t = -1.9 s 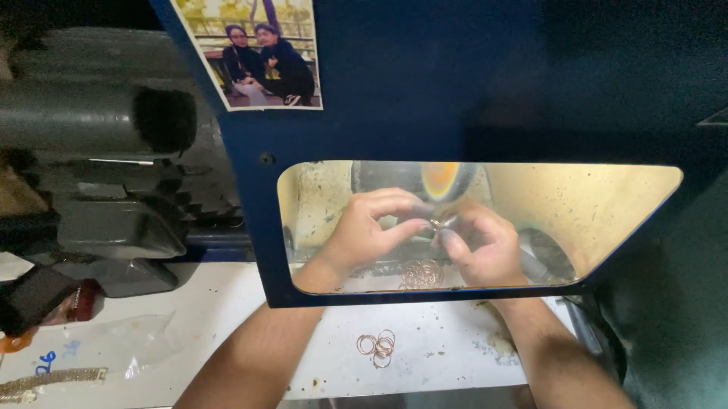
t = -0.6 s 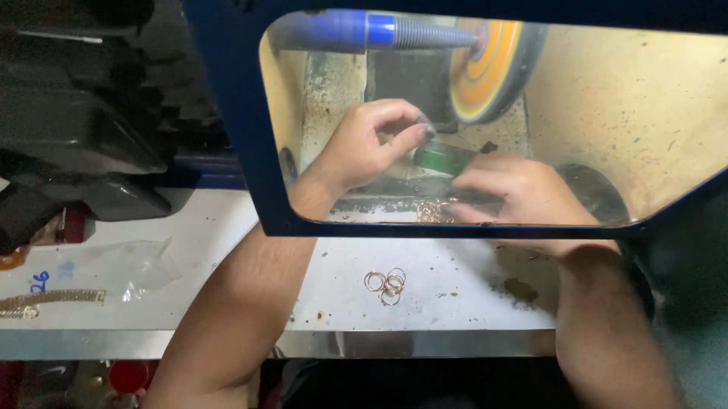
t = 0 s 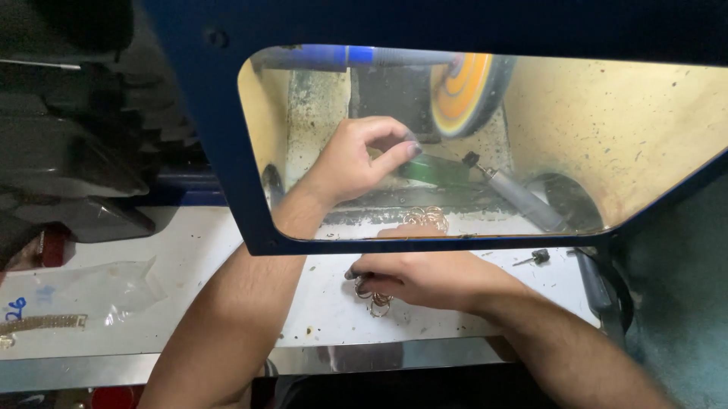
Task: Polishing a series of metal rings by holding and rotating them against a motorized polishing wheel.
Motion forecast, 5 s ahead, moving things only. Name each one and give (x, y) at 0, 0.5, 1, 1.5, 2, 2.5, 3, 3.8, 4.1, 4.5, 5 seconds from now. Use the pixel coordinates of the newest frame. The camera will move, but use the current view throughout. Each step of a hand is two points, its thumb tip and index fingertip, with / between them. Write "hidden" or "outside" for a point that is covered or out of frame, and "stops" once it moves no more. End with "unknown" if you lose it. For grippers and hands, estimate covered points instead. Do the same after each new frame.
thin rose-gold ring: (363, 284) (438, 162) (435, 156) (412, 138) (401, 118) (407, 128) (433, 149) (434, 139) (441, 154) (436, 140) (436, 154)
green polishing compound bar: (435, 172) (435, 172) (435, 172) (425, 161) (449, 154) (437, 163) hidden hidden hidden hidden hidden
left hand: (419, 144)/(418, 145) (435, 169)/(434, 159) (426, 161)/(430, 153) (414, 151)/(412, 145) (403, 128)/(403, 117) (404, 128)/(408, 118) (433, 153)/(432, 146) (439, 142)/(435, 143) (433, 154)/(432, 150) (436, 141)/(433, 140) (431, 160)/(429, 152)
right hand: (366, 282)/(358, 272) (436, 170)/(440, 154) (436, 168)/(440, 153) (429, 172)/(438, 152) (424, 158)/(435, 147) (430, 178)/(443, 157) (440, 155)/(433, 151) (440, 141)/(431, 141) (441, 158)/(443, 150) (440, 151)/(436, 150) (439, 161)/(442, 154)

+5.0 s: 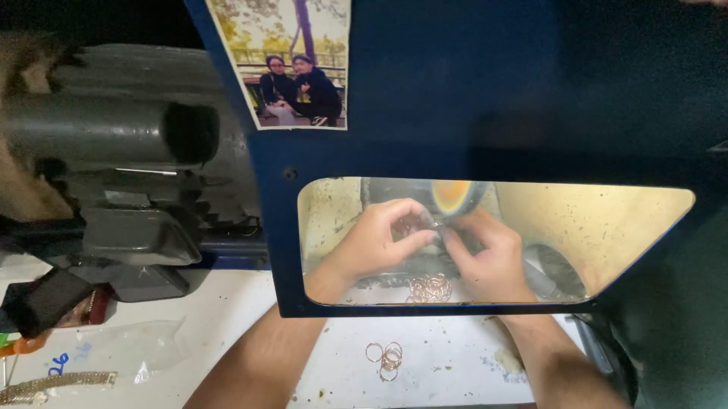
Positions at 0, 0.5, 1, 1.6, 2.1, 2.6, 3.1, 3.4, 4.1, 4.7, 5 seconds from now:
thin rose-gold ring: (438, 226) (433, 212) (440, 225) (441, 218) (443, 221) (438, 222) (438, 224) (434, 214) (437, 219) (431, 212) (430, 209)
left hand: (433, 232)/(432, 224) (433, 215)/(439, 213) (436, 224)/(435, 218) (440, 220)/(439, 217) (439, 225)/(437, 223) (436, 225)/(432, 224) (435, 227)/(431, 227) (430, 217)/(433, 221) (435, 220)/(436, 230) (433, 212)/(430, 227) (433, 209)/(432, 223)
right hand: (441, 231)/(443, 225) (441, 220)/(431, 215) (445, 228)/(442, 218) (446, 219)/(438, 216) (439, 223)/(435, 215) (443, 228)/(442, 218) (439, 227)/(437, 216) (440, 222)/(434, 212) (440, 232)/(444, 219) (440, 223)/(439, 217) (437, 220)/(438, 215)

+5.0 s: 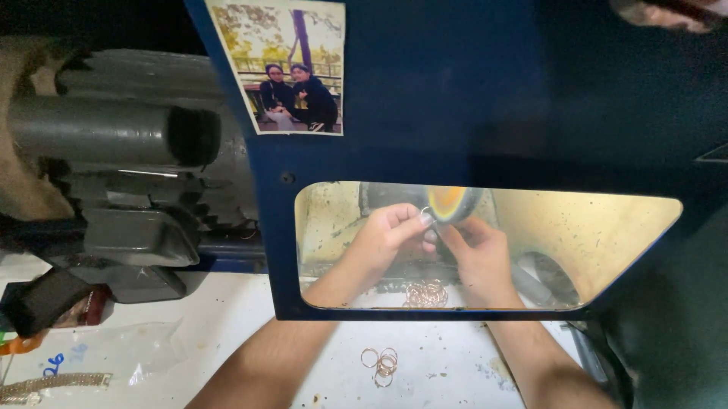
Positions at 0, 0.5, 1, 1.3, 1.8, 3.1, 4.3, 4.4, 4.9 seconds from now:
thin rose-gold ring: (428, 215) (435, 241) (429, 242) (432, 238) (433, 231) (420, 221) (421, 218) (428, 222) (442, 227)
left hand: (431, 215)/(430, 229) (434, 252)/(429, 258) (429, 243)/(426, 245) (428, 237)/(431, 229) (431, 235)/(428, 239) (423, 228)/(413, 233) (419, 223)/(417, 230) (421, 224)/(424, 231) (436, 226)/(438, 234)
right hand: (435, 226)/(436, 221) (442, 254)/(456, 242) (436, 247)/(436, 241) (433, 242)/(439, 235) (432, 237)/(427, 237) (437, 248)/(444, 232) (425, 242)/(427, 224) (434, 240)/(432, 226) (437, 226)/(429, 227)

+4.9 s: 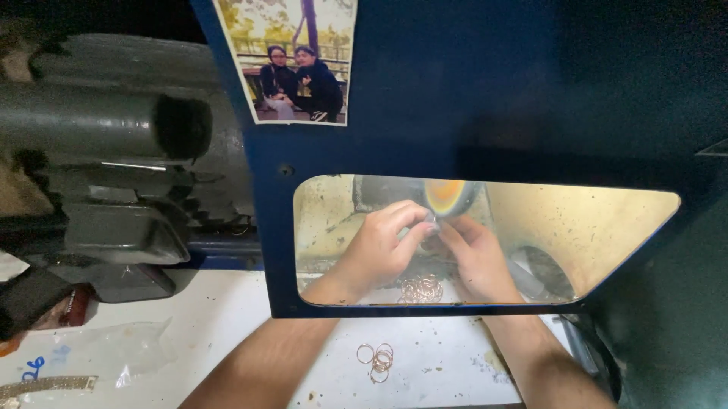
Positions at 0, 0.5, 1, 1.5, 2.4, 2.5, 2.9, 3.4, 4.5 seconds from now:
thin rose-gold ring: (436, 222) (434, 218) (432, 219) (444, 237) (438, 223) (441, 232) (437, 228) (430, 217) (431, 215)
left hand: (430, 220)/(432, 229) (432, 219)/(431, 227) (431, 219)/(429, 226) (442, 244)/(437, 243) (433, 222)/(432, 231) (441, 235)/(435, 243) (432, 234)/(433, 235) (430, 219)/(430, 219) (429, 216)/(431, 219)
right hand: (430, 221)/(422, 222) (433, 216)/(424, 227) (436, 219)/(423, 218) (443, 235)/(440, 227) (436, 223)/(427, 228) (438, 229)/(431, 226) (443, 228)/(443, 222) (437, 221)/(432, 219) (435, 223)/(428, 216)

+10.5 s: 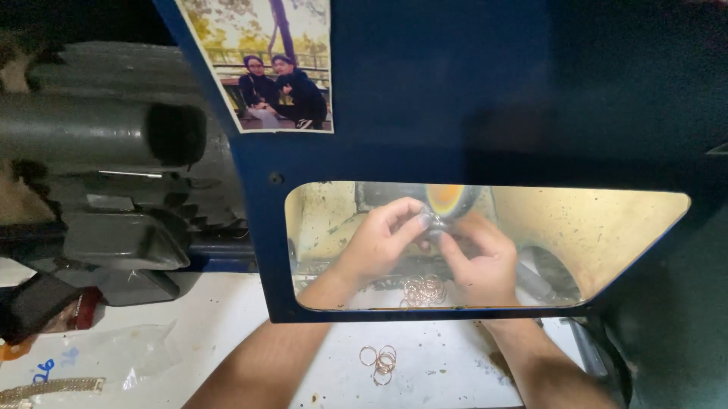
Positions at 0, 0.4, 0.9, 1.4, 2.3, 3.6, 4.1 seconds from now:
right hand: (432, 230)/(436, 224) (436, 233)/(444, 230) (434, 236)/(441, 233) (430, 228)/(436, 218) (430, 234)/(436, 227) (437, 236)/(447, 234) (438, 229)/(446, 230)

